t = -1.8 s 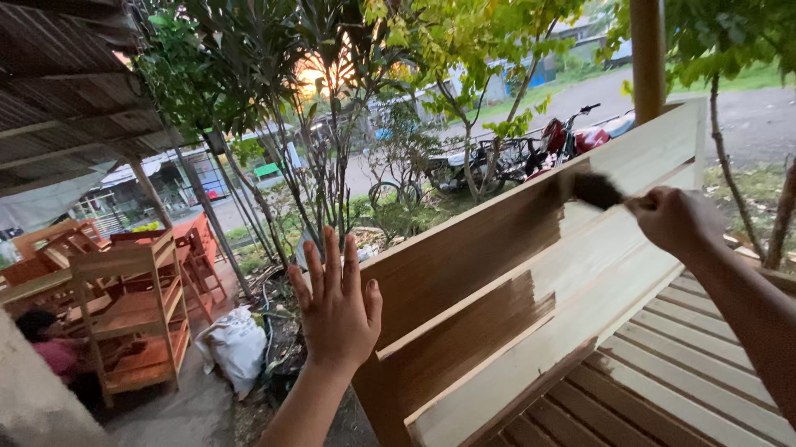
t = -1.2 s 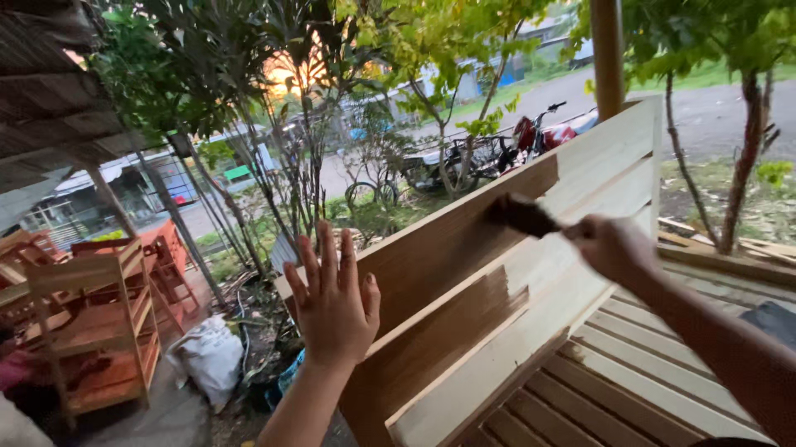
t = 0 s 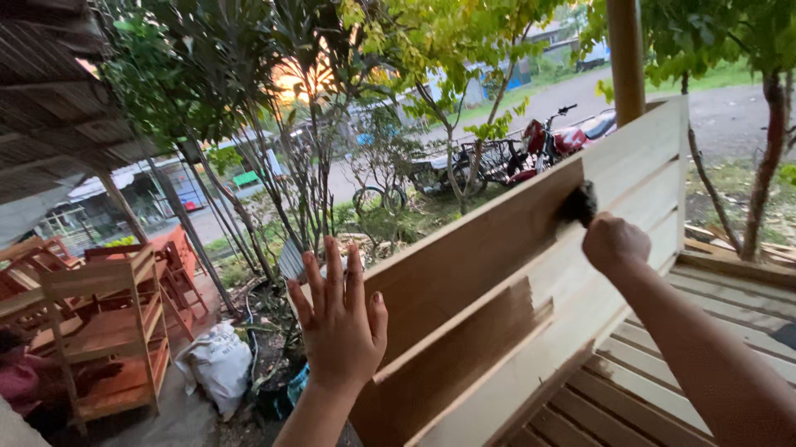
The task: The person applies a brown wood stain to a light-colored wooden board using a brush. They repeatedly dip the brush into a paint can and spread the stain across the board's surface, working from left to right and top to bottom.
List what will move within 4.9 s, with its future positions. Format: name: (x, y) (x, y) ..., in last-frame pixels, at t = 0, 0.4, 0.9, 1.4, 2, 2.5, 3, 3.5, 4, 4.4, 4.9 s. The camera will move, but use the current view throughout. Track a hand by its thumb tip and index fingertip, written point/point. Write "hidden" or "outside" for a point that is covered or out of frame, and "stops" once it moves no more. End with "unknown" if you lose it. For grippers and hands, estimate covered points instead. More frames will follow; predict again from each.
paintbrush with dark stained bristles: (585, 209) (570, 230) (467, 305) (449, 319) (564, 248) (617, 214) (543, 270) (431, 348) (479, 309) (574, 231) (615, 197)
left hand: (374, 295)/(351, 248) (361, 305)/(337, 257) (339, 349)/(311, 293) (334, 357)/(307, 299) (424, 304)/(406, 252) (440, 299)/(425, 247) (401, 313)/(385, 257) (361, 344)/(343, 287) (402, 325)/(387, 268) (420, 285)/(401, 232) (396, 288)/(379, 235)
right hand: (597, 222)/(600, 226) (577, 246)/(588, 258) (472, 354)/(486, 357) (463, 369)/(471, 374) (575, 267)/(585, 276) (618, 225)/(633, 236) (549, 295)/(567, 311) (433, 396)/(456, 420) (505, 344)/(518, 367) (587, 253)/(592, 260) (615, 205)/(631, 219)

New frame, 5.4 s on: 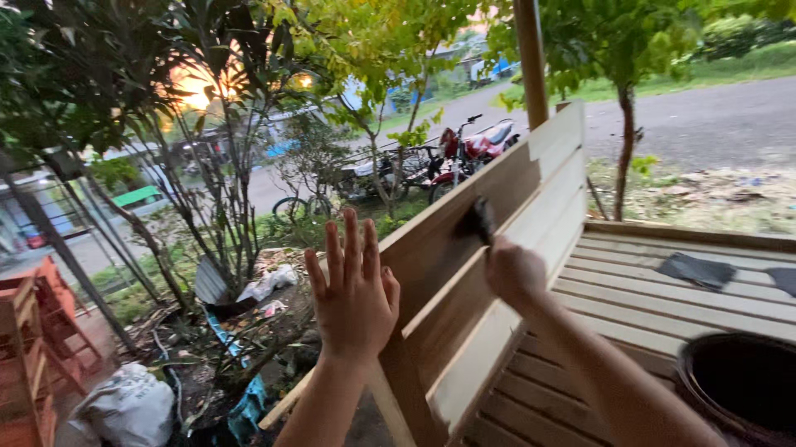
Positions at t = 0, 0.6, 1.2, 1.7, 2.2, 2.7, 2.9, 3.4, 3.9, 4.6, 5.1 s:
paintbrush with dark stained bristles: (484, 222) (420, 286) (514, 191) (538, 169) (481, 201) (401, 271) (414, 261) (491, 196) (536, 158) (490, 238) (456, 316)
left hand: (383, 269)/(365, 221) (382, 280)/(363, 229) (392, 243)/(375, 196) (396, 238)/(375, 192) (373, 257)/(356, 209) (371, 280)/(352, 226) (377, 275)/(357, 224) (404, 250)/(388, 202) (410, 239)/(395, 192) (422, 271)/(408, 220) (421, 308)/(406, 255)
right hand: (495, 251)/(504, 256) (440, 329)/(448, 329) (527, 205)/(531, 208) (539, 174)/(550, 184) (496, 231)/(501, 230) (402, 315)/(421, 325) (427, 300)/(440, 307) (507, 214)/(510, 217) (539, 172)/(546, 171) (493, 266)/(503, 274) (472, 352)/(481, 355)

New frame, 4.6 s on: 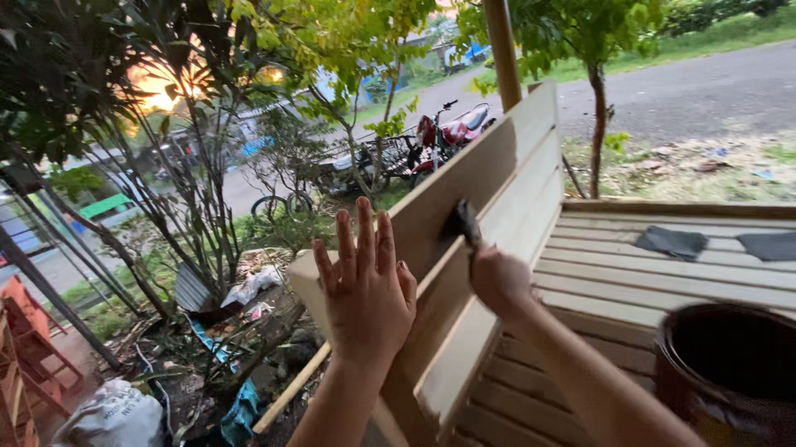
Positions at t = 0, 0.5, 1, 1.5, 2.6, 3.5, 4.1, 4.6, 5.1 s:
paintbrush with dark stained bristles: (468, 225) (437, 306) (489, 246) (521, 213) (487, 240) (456, 316) (429, 330) (446, 298) (450, 301)
left hand: (397, 265)/(379, 213) (399, 303)/(380, 249) (431, 284)/(414, 236) (443, 280)/(431, 235) (422, 297)/(405, 250) (392, 323)/(379, 274) (371, 346)/(356, 294) (358, 351)/(344, 299) (364, 352)/(350, 301)
right hand: (473, 253)/(483, 260) (456, 341)/(465, 343) (501, 264)/(504, 269) (522, 223)/(530, 232) (490, 263)/(500, 267) (468, 334)/(450, 344) (431, 371)/(437, 363) (440, 328)/(449, 327) (441, 330)/(450, 331)

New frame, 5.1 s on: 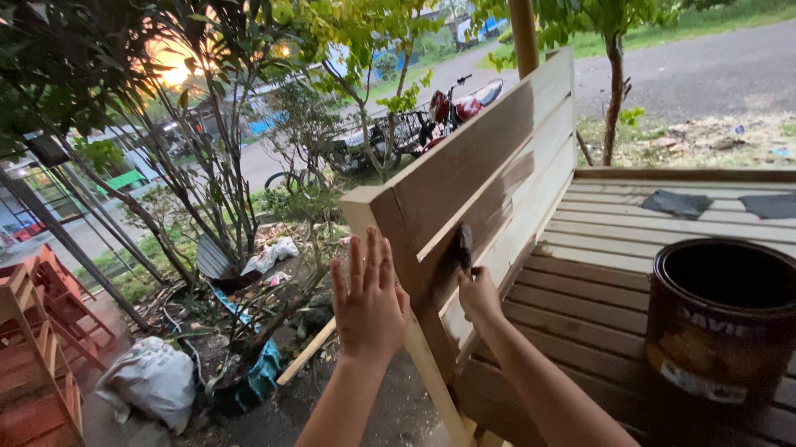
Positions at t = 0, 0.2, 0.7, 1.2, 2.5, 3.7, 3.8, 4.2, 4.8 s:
paintbrush with dark stained bristles: (465, 251) (434, 303) (449, 291) (464, 287) (500, 244) (520, 212) (509, 226) (477, 289) (522, 197)
left hand: (393, 283)/(382, 238) (392, 289)/(380, 243) (396, 292)/(385, 247) (407, 287)/(396, 243) (449, 249)/(440, 206) (450, 248)/(442, 207) (448, 248)/(441, 207) (444, 261)/(436, 219) (456, 245)/(448, 206)
right hand: (458, 275)/(465, 278) (441, 339)/(443, 329) (449, 323)/(450, 327) (469, 316)/(468, 312) (501, 255)/(496, 259) (515, 219)/(519, 222) (506, 240)/(508, 240) (485, 315)/(484, 313) (518, 205)/(523, 207)

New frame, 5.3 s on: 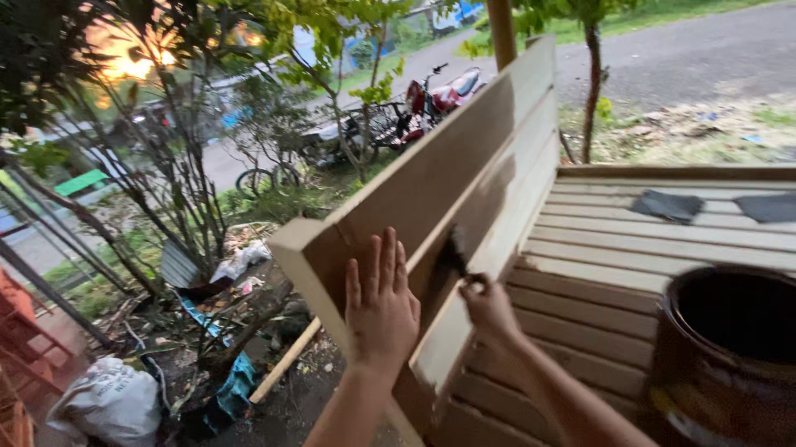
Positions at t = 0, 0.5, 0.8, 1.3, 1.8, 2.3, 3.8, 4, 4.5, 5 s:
paintbrush with dark stained bristles: (458, 261) (453, 277) (488, 229) (480, 238) (442, 340) (486, 242) (471, 227) (440, 291) (469, 270) (469, 255)
left hand: (407, 288)/(398, 241) (405, 297)/(396, 248) (417, 287)/(406, 239) (402, 284)/(391, 237) (393, 300)/(380, 251) (385, 295)/(372, 247) (373, 294)/(362, 249) (377, 300)/(368, 255) (394, 293)/(385, 248) (384, 302)/(372, 257)
right hand: (458, 284)/(461, 277) (454, 298)/(454, 298) (485, 239)/(490, 243) (475, 250)/(476, 251) (469, 371)/(466, 360) (510, 247)/(502, 246) (482, 246)/(484, 241) (461, 316)/(458, 308) (501, 278)/(493, 278) (486, 276)/(482, 273)

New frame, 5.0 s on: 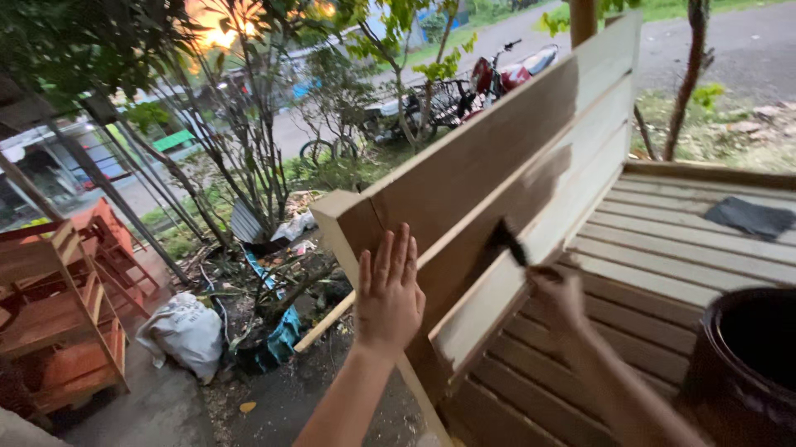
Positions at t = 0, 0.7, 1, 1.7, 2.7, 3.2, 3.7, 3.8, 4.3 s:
paintbrush with dark stained bristles: (512, 246) (467, 302) (488, 334) (468, 355) (516, 243) (478, 309) (571, 190) (570, 191) (550, 190)
left hand: (416, 281)/(410, 236) (396, 294)/(390, 245) (396, 298)/(390, 249) (412, 290)/(407, 244) (421, 283)/(417, 238) (434, 274)/(433, 228) (450, 269)/(447, 222) (456, 265)/(453, 219) (476, 255)/(475, 207)
right hand: (528, 270)/(524, 267) (480, 338)/(479, 324) (507, 359)/(498, 342) (506, 365)/(496, 355) (525, 267)/(523, 268) (510, 321)/(504, 316) (599, 200)/(596, 202) (589, 205)/(588, 206) (550, 201)/(555, 204)

